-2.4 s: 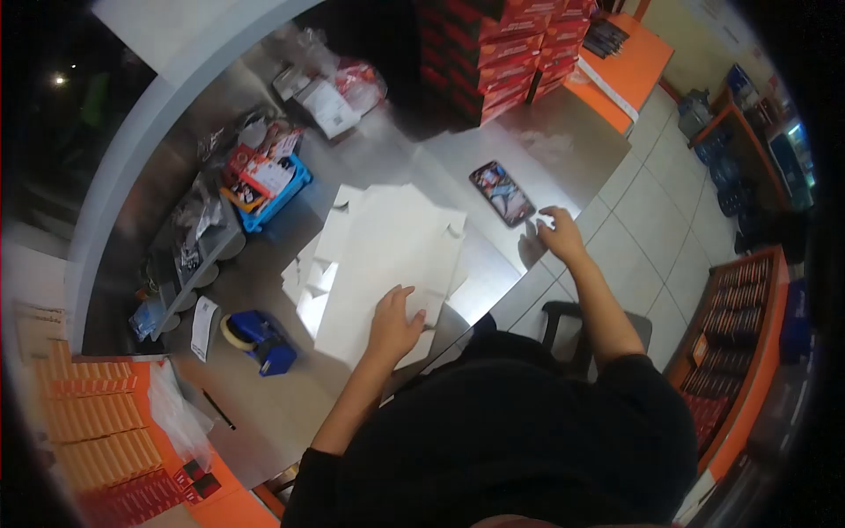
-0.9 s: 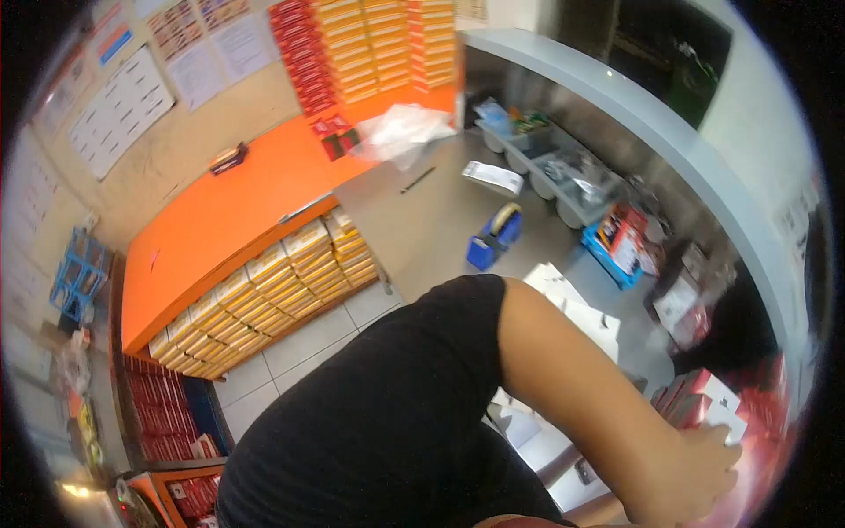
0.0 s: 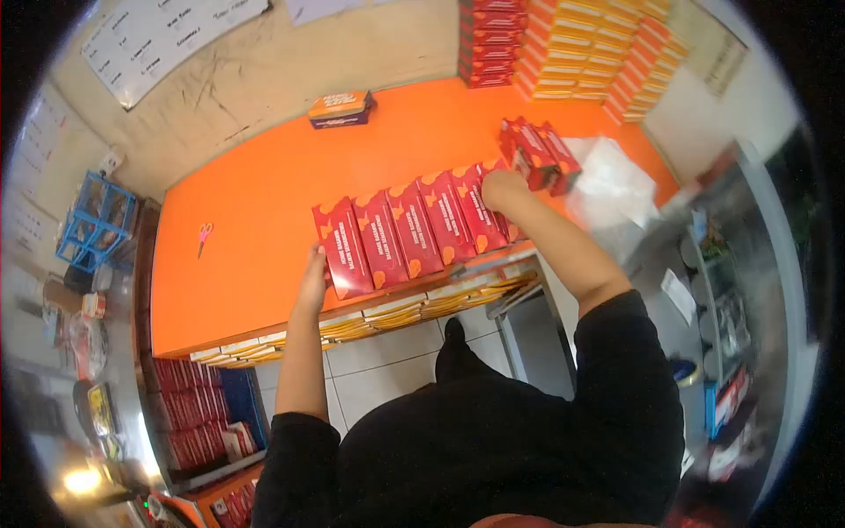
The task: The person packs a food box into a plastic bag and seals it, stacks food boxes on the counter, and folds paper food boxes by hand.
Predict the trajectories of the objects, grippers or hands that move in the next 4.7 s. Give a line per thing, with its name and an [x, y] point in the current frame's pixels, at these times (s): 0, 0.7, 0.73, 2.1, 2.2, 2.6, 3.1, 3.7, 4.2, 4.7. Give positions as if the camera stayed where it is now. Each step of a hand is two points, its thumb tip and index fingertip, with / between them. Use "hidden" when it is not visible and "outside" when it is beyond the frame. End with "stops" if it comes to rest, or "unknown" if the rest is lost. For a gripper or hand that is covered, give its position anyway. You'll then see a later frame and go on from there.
stack of six red food boxes: [412, 231] [395, 208] [394, 208] [502, 124] stops
yellow food box: hidden hidden hidden outside outside outside outside outside outside [658, 5]
stack of yellow food boxes: [561, 53] [561, 53] [561, 53] [561, 53] [561, 37] [566, 36] [589, 24] stops
left hand: [319, 246]/[329, 240] [318, 258]/[315, 241] [317, 259]/[314, 242] outside outside outside outside outside outside outside
right hand: [493, 190]/[496, 190] [476, 219]/[482, 187] [474, 218]/[480, 187] [558, 90]/[552, 101] [551, 87]/[546, 98] [558, 91]/[555, 103] outside outside outside outside

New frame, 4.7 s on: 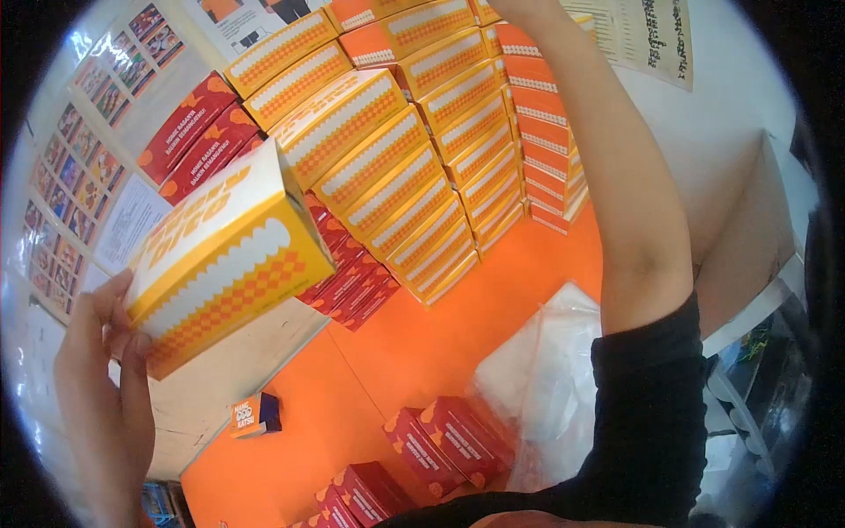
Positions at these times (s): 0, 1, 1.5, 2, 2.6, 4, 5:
yellow food box: outside [519, 5] [531, 21] [543, 38] hidden hidden hidden
yellow food box: [224, 257] [235, 299] [344, 73] [546, 11] hidden hidden hidden
stack of yellow food boxes: [389, 191] [389, 191] [389, 191] [389, 191] [389, 191] [386, 254] [316, 296]
left hand: [124, 335]/[120, 278] [159, 375]/[145, 325] [271, 47]/outside [275, 323]/[279, 262] [271, 273]/[270, 218] [256, 286]/[252, 233] [184, 357]/[176, 307]
right hand: outside outside [384, 39]/outside outside [512, 26]/[520, 3] [440, 331]/[440, 323] [411, 362]/[414, 346]

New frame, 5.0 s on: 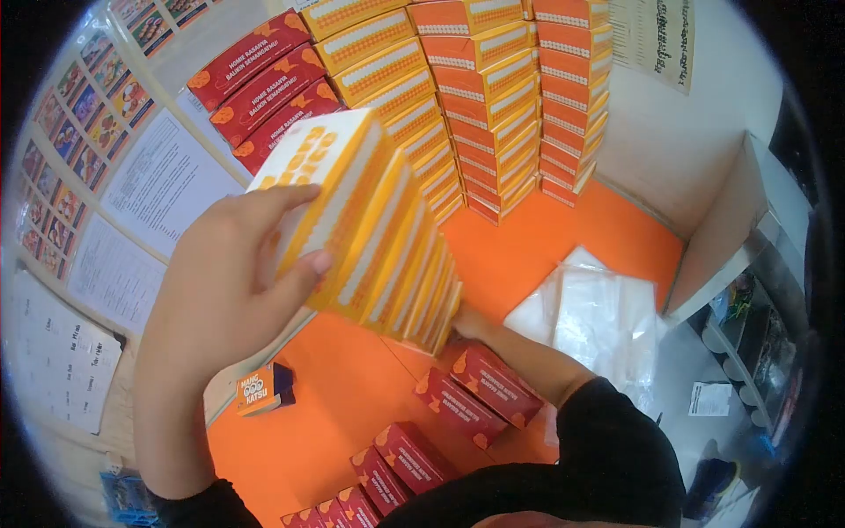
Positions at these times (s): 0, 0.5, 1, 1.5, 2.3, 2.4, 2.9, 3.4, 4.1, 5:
stack of yellow food boxes: [376, 238] [564, 160] [549, 142] [559, 139] [544, 168] stops
tall stack of red food boxes: [271, 106] [271, 106] [271, 106] [271, 106] [271, 106] [329, 164] [318, 176] [335, 190] [420, 141] [433, 143]
left hand: [308, 254]/[301, 196] [603, 111]/[595, 75] [570, 74]/[557, 42] [571, 57]/[568, 22] [247, 59]/[224, 25] [247, 65]/[219, 33] [234, 74]/[218, 74] [285, 88]/[261, 44] [398, 46]/outside [408, 37]/outside
right hand: [446, 315]/[444, 301] [541, 246]/[532, 254] [561, 212]/[553, 218] [557, 208]/[570, 193] [414, 272]/[417, 277] [402, 270]/[407, 279] [381, 267]/[386, 279] [412, 306]/[412, 319] [461, 235]/[458, 251] [431, 273]/[427, 258]

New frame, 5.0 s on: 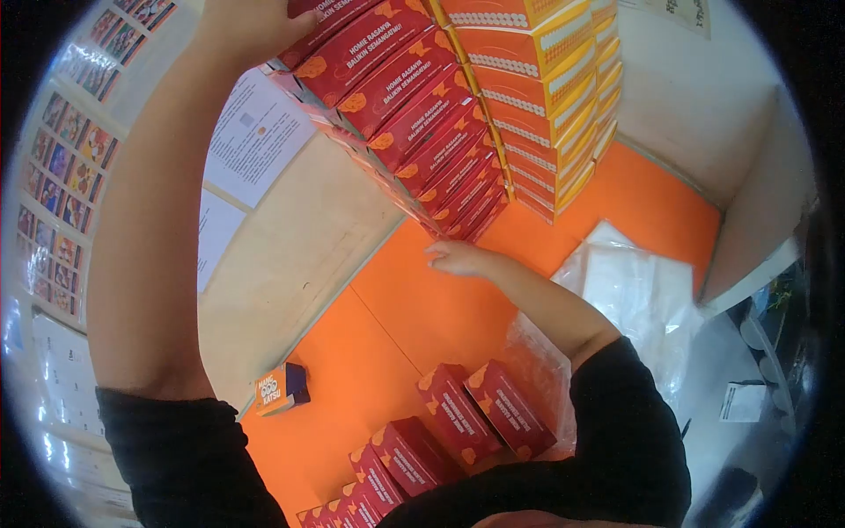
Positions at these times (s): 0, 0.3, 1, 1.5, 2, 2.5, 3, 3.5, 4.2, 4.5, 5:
stack of six red food boxes: [376, 478] [376, 478] [376, 478] [391, 492] [398, 502] [395, 499] [400, 508] [395, 491] [379, 473] [317, 404] [462, 113]
pair of red food boxes: [485, 411] [485, 411] [490, 394] [452, 405] [500, 412] [494, 402] [486, 407] [486, 413] [489, 378] [496, 344] [523, 259]
tall stack of red food boxes: [416, 119] [437, 169] stops
left hand: [310, 11]/outside [322, 230]/[351, 142] [305, 511]/[281, 495] outside/[330, 524] outside outside outside outside outside [211, 525]/[187, 483] [419, 12]/[359, 3]
right hand: [430, 265]/[427, 247] [479, 284]/[465, 272] [511, 434]/[514, 377] [441, 440]/[444, 407] [503, 476]/[494, 436] [482, 485]/[481, 448] [485, 487]/[481, 452] [444, 454]/[470, 432] [487, 454]/[479, 431] [482, 397]/[495, 345] [538, 254]/[528, 249]

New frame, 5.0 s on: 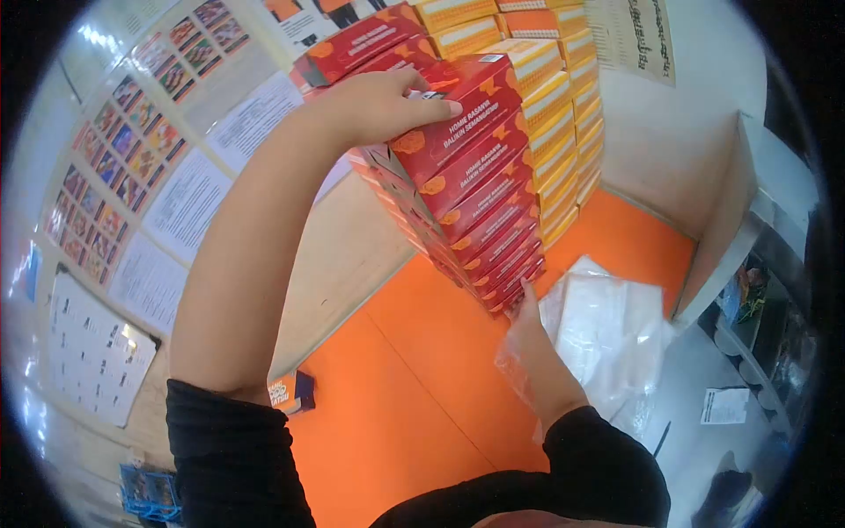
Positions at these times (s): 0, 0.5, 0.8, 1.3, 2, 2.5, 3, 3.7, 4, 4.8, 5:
stack of six red food boxes: [469, 165] [474, 176] [471, 175] [481, 167] [484, 166] [484, 175] [476, 183] stops
pair of red food boxes: [512, 284] [509, 277] [506, 272] [515, 265] [514, 271] [515, 272] [502, 268] stops
left hand: [450, 110]/[415, 91] [452, 120]/[428, 82] [457, 119]/[428, 73] [488, 158]/[516, 119] [478, 152]/[501, 112] [495, 165]/[524, 116] [380, 518]/[368, 489] outside outside unknown
right hand: [525, 278]/[517, 276] [516, 271]/[528, 269] [513, 270]/[529, 268] [486, 198]/[513, 172] [493, 226]/[516, 208] [503, 247]/[529, 226] [501, 383]/[523, 333] outside unknown

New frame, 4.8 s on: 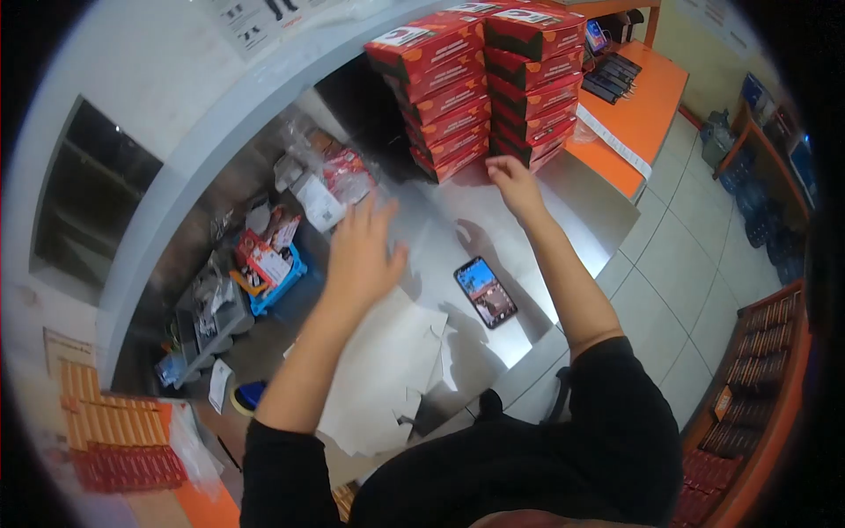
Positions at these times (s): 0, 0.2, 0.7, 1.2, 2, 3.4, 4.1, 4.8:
stack of red food boxes: [535, 95] [535, 95] [531, 112] [577, 161] [224, 522] outside stops
pair of red food boxes: [533, 37] [533, 37] [535, 67] [602, 128] outside outside outside [75, 465]
left hand: [400, 246]/[391, 205] [445, 83]/[443, 51] [558, 33]/[550, 8] [607, 141]/[594, 105] outside outside outside unknown
right hand: [491, 169]/[490, 163] [497, 111]/[489, 110] [553, 146]/[554, 156] [585, 187]/[587, 184] [239, 501]/[224, 489] outside outside [80, 457]/[73, 431]

